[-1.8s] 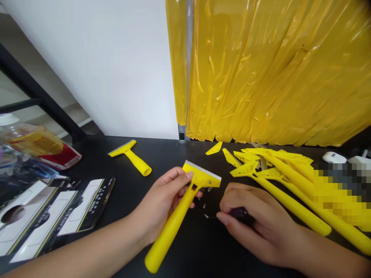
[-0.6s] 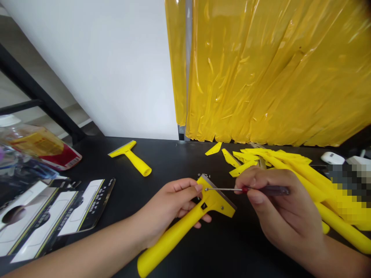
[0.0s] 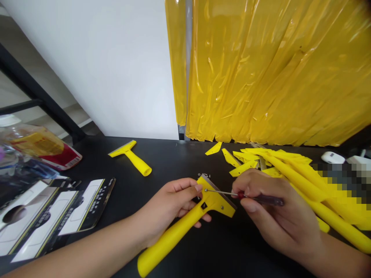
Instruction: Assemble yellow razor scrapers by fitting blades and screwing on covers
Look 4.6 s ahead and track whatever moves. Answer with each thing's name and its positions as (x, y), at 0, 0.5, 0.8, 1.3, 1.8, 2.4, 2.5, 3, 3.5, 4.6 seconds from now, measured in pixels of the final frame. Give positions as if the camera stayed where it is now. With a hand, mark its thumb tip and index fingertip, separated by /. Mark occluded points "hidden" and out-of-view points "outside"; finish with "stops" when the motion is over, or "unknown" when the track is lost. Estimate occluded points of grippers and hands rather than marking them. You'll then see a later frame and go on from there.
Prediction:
small dark red screwdriver: (245, 196) (246, 207) (229, 203) (218, 195) (221, 194) (229, 195) (220, 194) (217, 192) (223, 193) (237, 195)
left hand: (205, 186)/(206, 194) (212, 194)/(212, 202) (211, 192)/(211, 203) (210, 191)/(209, 199) (208, 184)/(208, 195) (206, 187)/(207, 196) stops
right hand: (238, 198)/(245, 208) (233, 201)/(244, 219) (232, 211)/(234, 216) (232, 209)/(227, 216) (234, 208)/(220, 196) (235, 203)/(228, 204) (235, 203)/(229, 212) (237, 204)/(217, 199) unknown

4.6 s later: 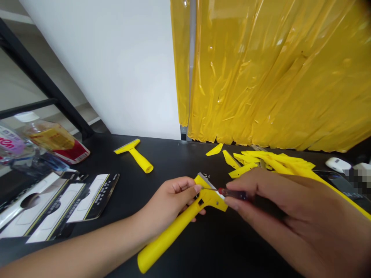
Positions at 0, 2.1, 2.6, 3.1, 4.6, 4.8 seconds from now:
yellow long-handled scraper with blade and cover: (180, 223) (180, 222) (179, 224) (153, 183) (143, 193) (143, 193)
yellow long scraper handle: hidden hidden hidden (282, 200) (191, 222) (185, 218)
left hand: (204, 186)/(205, 194) (204, 185)/(203, 193) (204, 184)/(203, 192) (175, 157)/(176, 146) (197, 184)/(203, 195) (191, 177)/(196, 185)
right hand: (237, 198)/(230, 197) (238, 198)/(233, 205) (229, 198)/(237, 206) unknown

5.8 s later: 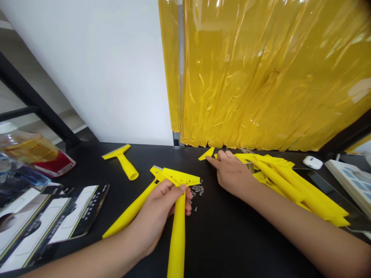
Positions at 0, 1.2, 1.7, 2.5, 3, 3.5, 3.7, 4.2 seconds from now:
yellow long scraper handle: (179, 226) (177, 226) (176, 228) (176, 228) (176, 229) (173, 236) (174, 240) (175, 245)
steel razor blade: hidden hidden hidden (222, 161) (219, 168) (207, 173) (196, 185) (193, 192)
yellow plastic cover plate: (222, 164) (222, 164) (222, 164) (242, 191) (248, 197) stops
left hand: (186, 184)/(189, 193) (188, 186)/(191, 200) (190, 186)/(192, 200) (190, 187)/(191, 199) (191, 187)/(192, 198) (194, 195)/(197, 209) (198, 197)/(199, 212) (198, 198)/(197, 214)
right hand: (220, 167)/(209, 159) (231, 174)/(233, 169) (226, 168)/(226, 159) (229, 170)/(234, 173) (227, 173)/(228, 168) (216, 178)/(220, 181) (207, 196)/(214, 200) (205, 202)/(214, 207)

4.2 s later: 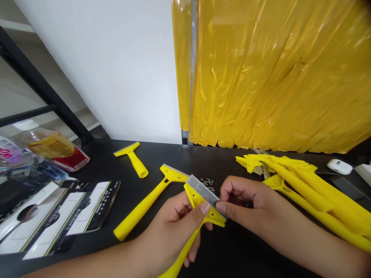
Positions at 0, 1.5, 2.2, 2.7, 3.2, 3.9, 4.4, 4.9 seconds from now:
small dark red screwdriver: hidden hidden (247, 193) hidden hidden (236, 200) (230, 203) (246, 182)
yellow long scraper handle: (185, 246) (179, 244) (179, 245) (185, 253) (186, 248) (195, 247) (195, 252) (184, 243)
steel razor blade: (205, 193) (205, 196) (208, 202) (218, 218) (214, 211) (204, 198) (209, 201) (213, 204)
yellow plastic cover plate: hidden (252, 205) (231, 206) (219, 203) (211, 202) (214, 201) (210, 207) (234, 188)
left hand: (212, 201)/(209, 216) (207, 196)/(206, 207) (210, 202)/(209, 210) (217, 210)/(217, 221) (214, 207)/(215, 217) (216, 211)/(217, 211) (220, 211)/(217, 217) (210, 202)/(211, 213)
right hand: (217, 205)/(227, 210) (256, 206)/(257, 206) (220, 197)/(220, 200) (209, 195)/(212, 197) (209, 198)/(217, 202) (213, 191)/(219, 203) (211, 198)/(219, 209) (233, 182)/(238, 190)

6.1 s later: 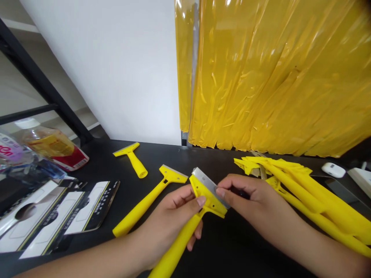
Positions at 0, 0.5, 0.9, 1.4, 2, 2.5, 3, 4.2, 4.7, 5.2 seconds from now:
yellow long scraper handle: (183, 237) (183, 240) (184, 233) (185, 233) (186, 236) (185, 242) (185, 245) (179, 242) (180, 239) (175, 232)
steel razor blade: (210, 186) (207, 196) (208, 194) (209, 192) (211, 194) (202, 186) hidden (206, 204) (212, 204) (218, 205)
yellow plastic cover plate: hidden hidden (242, 200) (240, 197) (234, 193) (214, 203) (210, 203) (207, 198) (201, 198) (200, 192)
left hand: (209, 196)/(208, 203) (209, 196)/(210, 205) (205, 193)/(208, 202) (203, 200)/(211, 198) (206, 201)/(212, 201) (207, 210)/(211, 210) (209, 202)/(214, 207) (207, 198)/(211, 199) (206, 194)/(211, 199) (195, 184)/(201, 187)
right hand: (218, 191)/(219, 200) (211, 199)/(216, 204) (237, 192)/(242, 188) (240, 200)/(243, 197) (225, 185)/(239, 197) (204, 192)/(222, 202) (201, 197)/(215, 207) (209, 200)/(204, 194) (210, 199)/(205, 193) (220, 203)/(230, 215)

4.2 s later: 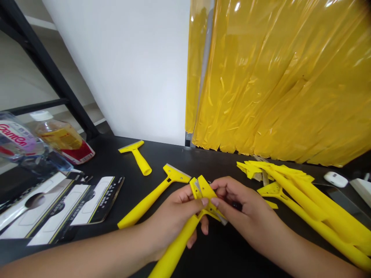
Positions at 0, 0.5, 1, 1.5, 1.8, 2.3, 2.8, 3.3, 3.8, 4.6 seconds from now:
yellow long scraper handle: (183, 239) (184, 235) (180, 228) (180, 229) (181, 233) (182, 231) (183, 232) (183, 235) (184, 236) (192, 239)
steel razor blade: (210, 203) (216, 204) (221, 205) (202, 182) (202, 182) (194, 177) (193, 178) (204, 189) (207, 193) (208, 192)
yellow plastic cover plate: (211, 198) (205, 197) (204, 191) (204, 193) (205, 195) (203, 192) (199, 192) (205, 200) (205, 200) (209, 205)
left hand: (211, 198)/(215, 199) (210, 193)/(215, 199) (199, 183)/(205, 186) (203, 189)/(206, 195) (205, 191)/(209, 198) (201, 186)/(207, 195) (203, 187)/(204, 200) (203, 188)/(209, 186) (205, 190)/(211, 190) (214, 202)/(214, 209)
right hand: (212, 200)/(208, 194) (214, 199)/(209, 193) (224, 203)/(233, 216) (219, 195)/(223, 213) (217, 196)/(213, 191) (213, 203)/(202, 186) (209, 212)/(199, 188) (214, 197)/(216, 207) (217, 200)/(221, 208) (215, 209)/(226, 218)

